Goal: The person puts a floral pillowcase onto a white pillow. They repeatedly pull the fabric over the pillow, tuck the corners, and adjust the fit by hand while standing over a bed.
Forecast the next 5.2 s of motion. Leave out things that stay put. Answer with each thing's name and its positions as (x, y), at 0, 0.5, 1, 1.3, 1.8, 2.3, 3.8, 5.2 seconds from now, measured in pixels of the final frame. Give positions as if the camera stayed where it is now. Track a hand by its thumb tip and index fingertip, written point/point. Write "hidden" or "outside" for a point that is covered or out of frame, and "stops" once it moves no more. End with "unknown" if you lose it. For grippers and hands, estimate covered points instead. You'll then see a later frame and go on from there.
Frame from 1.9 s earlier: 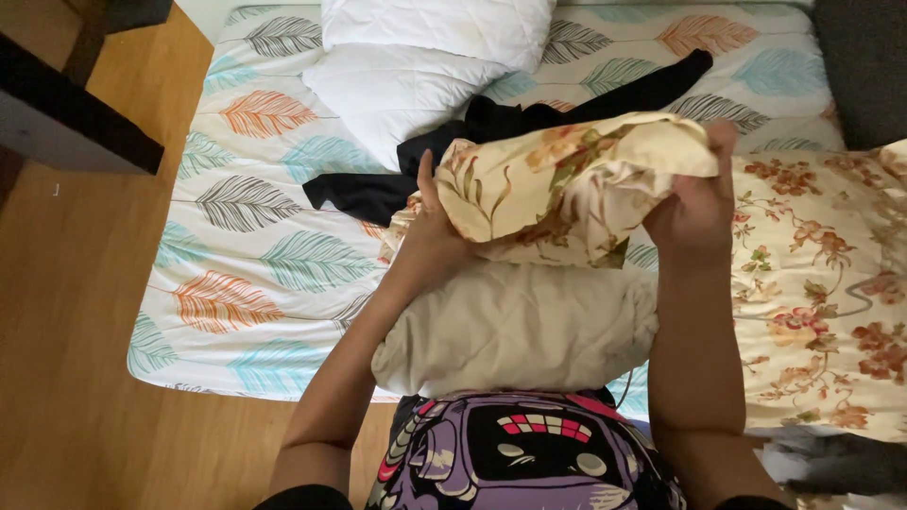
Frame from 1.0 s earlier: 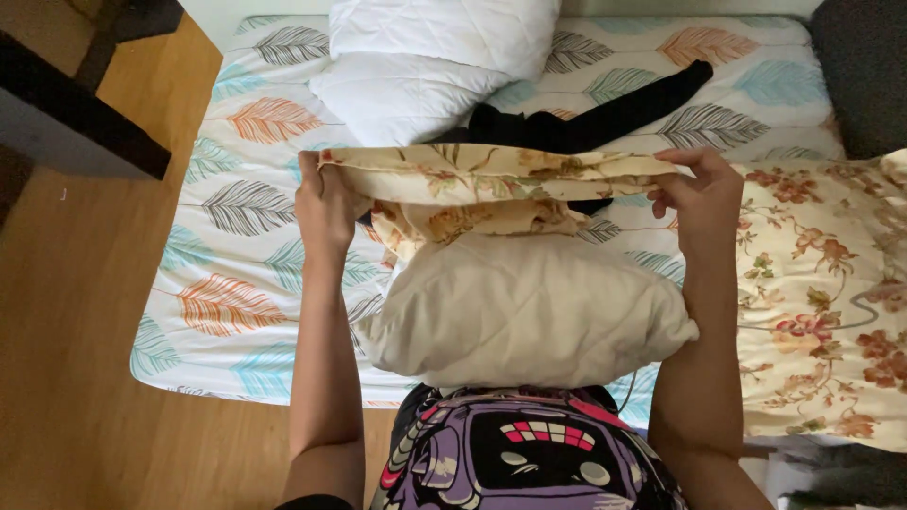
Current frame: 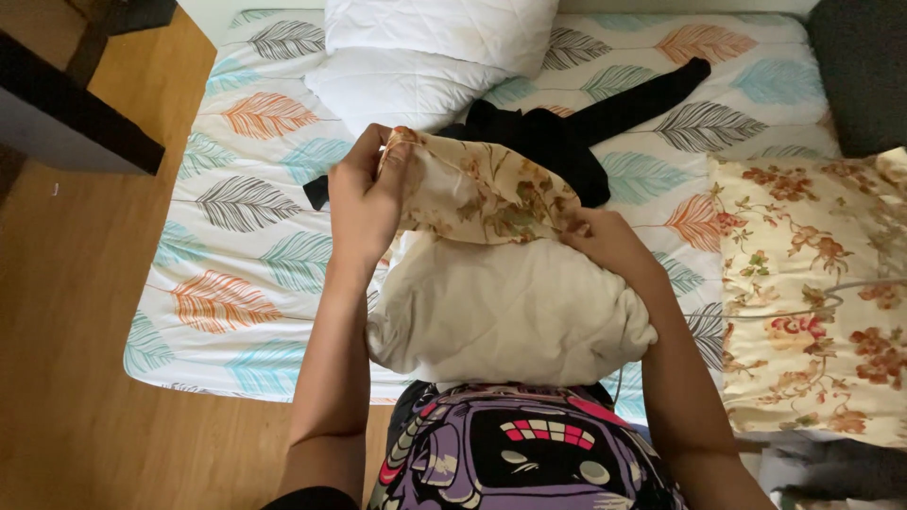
cream floral pillowcase: (485, 191) (507, 182) (499, 174) (461, 164) (465, 149) (564, 114) (535, 233) (548, 205)
white pillow: (510, 309) (512, 297) (510, 298) (514, 303) (506, 302) (510, 292) (516, 325) (563, 264)
left hand: (402, 144)/(414, 150) (346, 169)/(351, 153) (336, 151)/(361, 100) (368, 108)/(391, 82) (367, 98)/(384, 62) (370, 148)/(380, 100) (374, 261)/(377, 234) (435, 245)/(427, 239)
right hand: (559, 240)/(563, 226) (713, 167)/(712, 162) (712, 176)/(705, 183) (585, 208)/(589, 190) (591, 186)/(584, 169) (646, 196)/(659, 161) (721, 288)/(736, 277) (623, 289)/(649, 285)

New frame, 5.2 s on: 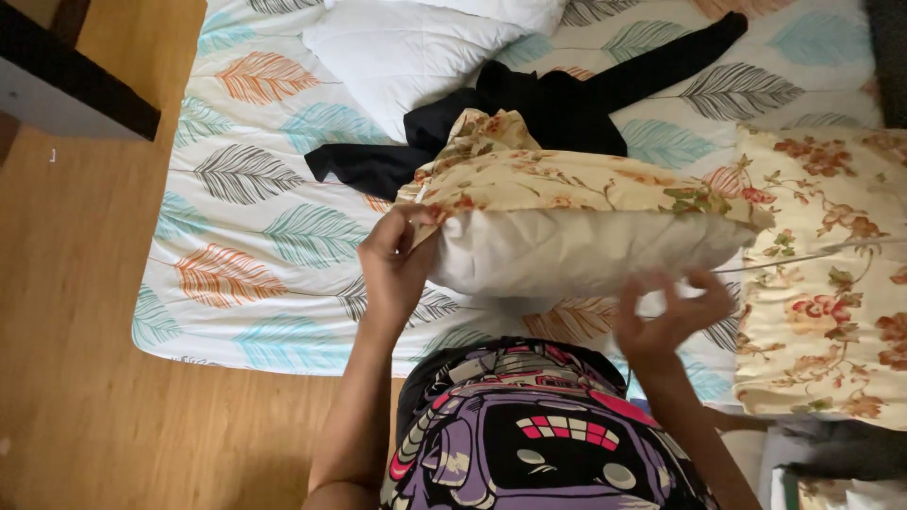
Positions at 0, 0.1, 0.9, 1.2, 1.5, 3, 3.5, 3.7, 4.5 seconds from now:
cream floral pillowcase: (567, 184) (569, 174) (555, 186) (553, 180) (560, 185) (525, 178) (537, 188) (545, 180) (431, 221)
white pillow: (581, 248) (597, 238) (617, 234) (617, 231) (632, 241) (547, 247) (530, 256) (538, 245) (493, 272)
left hand: (446, 227)/(437, 220) (465, 218)/(457, 206) (478, 277)/(488, 276) (472, 248)/(465, 235) (472, 241)/(485, 230) (513, 243)/(490, 175) (469, 212)/(487, 188) (462, 228)/(488, 211) (576, 250)/(551, 171)
right hand: (643, 272)/(672, 270) (514, 304)/(522, 280) (481, 248)/(495, 219) (472, 252)/(494, 230) (512, 261)/(514, 248) (541, 198)/(538, 198) (556, 236)/(565, 224) (638, 205)/(646, 210) (566, 245)/(579, 231)

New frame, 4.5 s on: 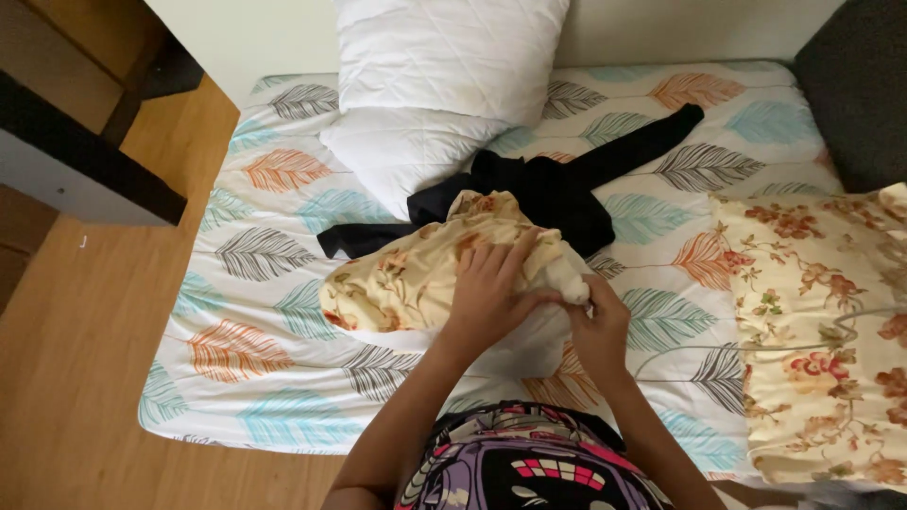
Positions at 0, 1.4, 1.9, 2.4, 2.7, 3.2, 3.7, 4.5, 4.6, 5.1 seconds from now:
cream floral pillowcase: (432, 272) (419, 275) (468, 254) (463, 256) (475, 258) (482, 262) (473, 266) (443, 220) (449, 210) (443, 211)
white pillow: (489, 319) (449, 330) (458, 310) (465, 306) (469, 313) (478, 320) (470, 330) (471, 311) (477, 304) (465, 305)
left hand: (563, 297)/(536, 227) (572, 260)/(546, 268) (594, 287)/(597, 294) (571, 275)/(589, 264) (582, 299)/(600, 297) (528, 296)/(552, 283) (549, 289)/(553, 232) (516, 250)/(521, 219) (487, 256)/(492, 219) (527, 225)/(566, 197)
right hand: (556, 294)/(567, 281) (547, 298)/(536, 289) (596, 263)/(598, 266) (592, 257)/(614, 237) (614, 245)/(618, 240) (619, 247)/(637, 250) (614, 251)/(624, 255) (533, 255)/(555, 252) (545, 241)/(565, 238) (552, 246)/(566, 266)

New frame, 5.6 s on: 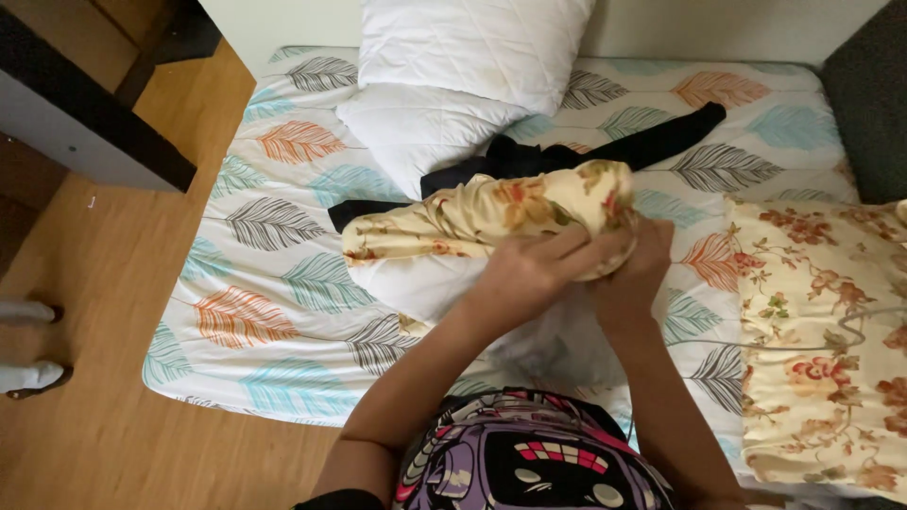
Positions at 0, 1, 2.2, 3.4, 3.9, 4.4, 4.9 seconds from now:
cream floral pillowcase: (489, 215) (496, 221) (580, 200) (655, 186) (661, 196) (609, 196) (591, 191)
white pillow: (510, 305) (519, 308) (561, 287) (591, 283) (618, 282) (614, 275) (577, 278)
left hand: (601, 246)/(613, 239) (569, 263)/(586, 245) (447, 211)/(449, 198) (521, 217)/(529, 188) (589, 237)/(607, 203) (581, 291)/(595, 264) (509, 253)/(525, 233)
right hand: (595, 216)/(611, 215) (577, 227)/(585, 234) (693, 212)/(707, 206) (601, 235)/(633, 219) (589, 243)/(600, 231) (567, 235)/(581, 222) (619, 231)/(634, 217)

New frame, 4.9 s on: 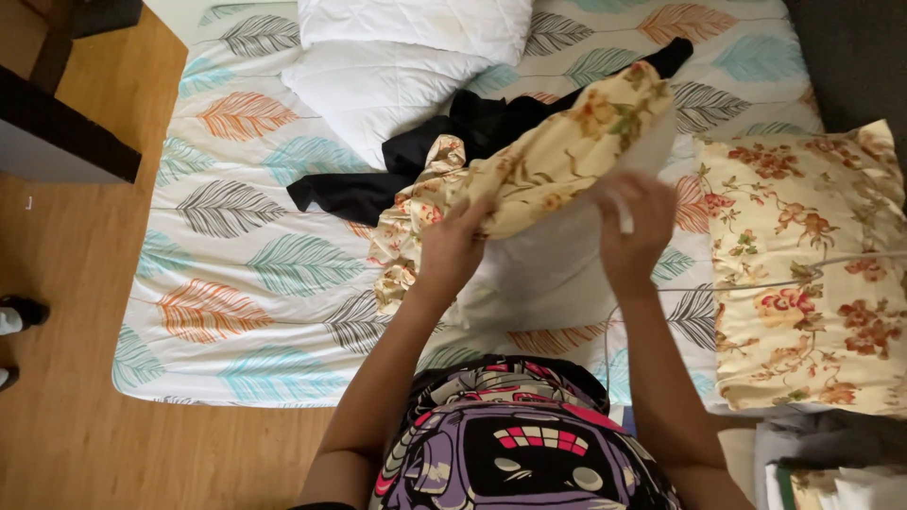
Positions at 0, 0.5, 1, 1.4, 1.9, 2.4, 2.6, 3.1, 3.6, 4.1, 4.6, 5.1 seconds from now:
cream floral pillowcase: (560, 156) (540, 169) (536, 193) (519, 198) (498, 204) (397, 232) (387, 234) (385, 238) (377, 225) (397, 274) (440, 296) (504, 232)
white pillow: (553, 248) (526, 261) (533, 270) (531, 274) (540, 275) (529, 271) (531, 278) (514, 299) (510, 304) (523, 305) (538, 326) (675, 255)
left hand: (482, 230)/(496, 207) (426, 220)/(425, 197) (429, 217)/(425, 196) (509, 258)/(501, 206) (499, 235)/(534, 197) (470, 235)/(450, 194) (435, 226)/(441, 193) (545, 268)/(539, 233) (487, 303)/(467, 216) (445, 205)/(446, 214) (486, 226)/(525, 215) (489, 155)/(489, 133)
right hand: (591, 196)/(606, 180) (591, 201)/(572, 193) (613, 227)/(591, 215) (570, 247)/(558, 241) (592, 237)/(642, 197) (479, 260)/(498, 231) (470, 269)/(477, 242) (504, 265)/(509, 240) (480, 279)/(487, 254) (473, 295)/(470, 234) (558, 295)/(529, 287) (589, 147)/(570, 144)

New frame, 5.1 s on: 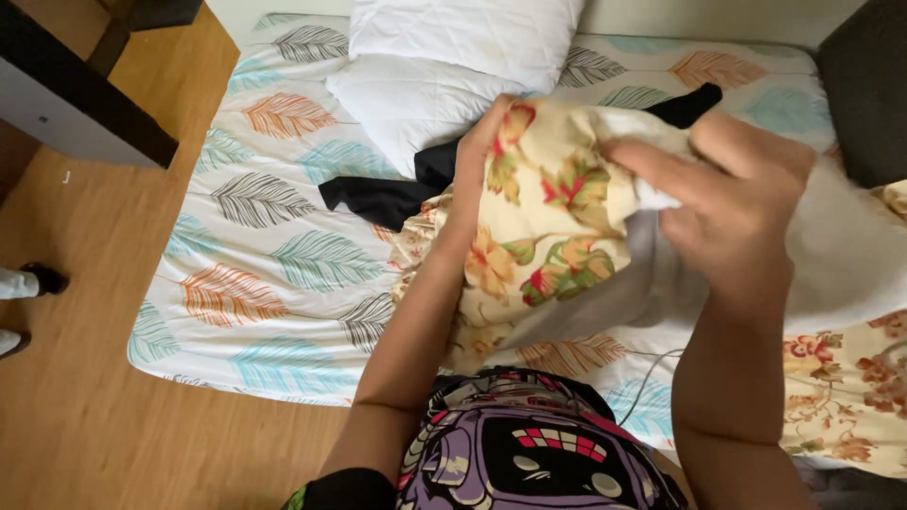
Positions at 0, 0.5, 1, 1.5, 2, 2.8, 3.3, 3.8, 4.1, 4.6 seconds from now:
cream floral pillowcase: (539, 220) (505, 232) (508, 224) (424, 256) (429, 245) (418, 238) (435, 245) (455, 220) (475, 206) (550, 128)
white pillow: (709, 255) (633, 257) (623, 260) (603, 247) (583, 250) (587, 252) (597, 242) (622, 242) (629, 249) (558, 278)
left hand: (531, 144)/(535, 121) (475, 252)/(473, 259) (496, 249)/(482, 249) (358, 311)/(346, 301) (434, 298)/(407, 292) (465, 261)/(467, 254) (530, 280)/(536, 261) (492, 254)/(459, 234) (502, 263)/(502, 263) (458, 233)/(402, 217)
right hand: (634, 143)/(617, 137) (555, 295)/(524, 289) (528, 310)/(507, 273) (519, 272)/(497, 259) (505, 267)/(484, 257) (475, 277)/(465, 270) (504, 239)/(496, 222) (522, 226)/(532, 211) (552, 201)/(563, 189) (661, 205)/(676, 185)

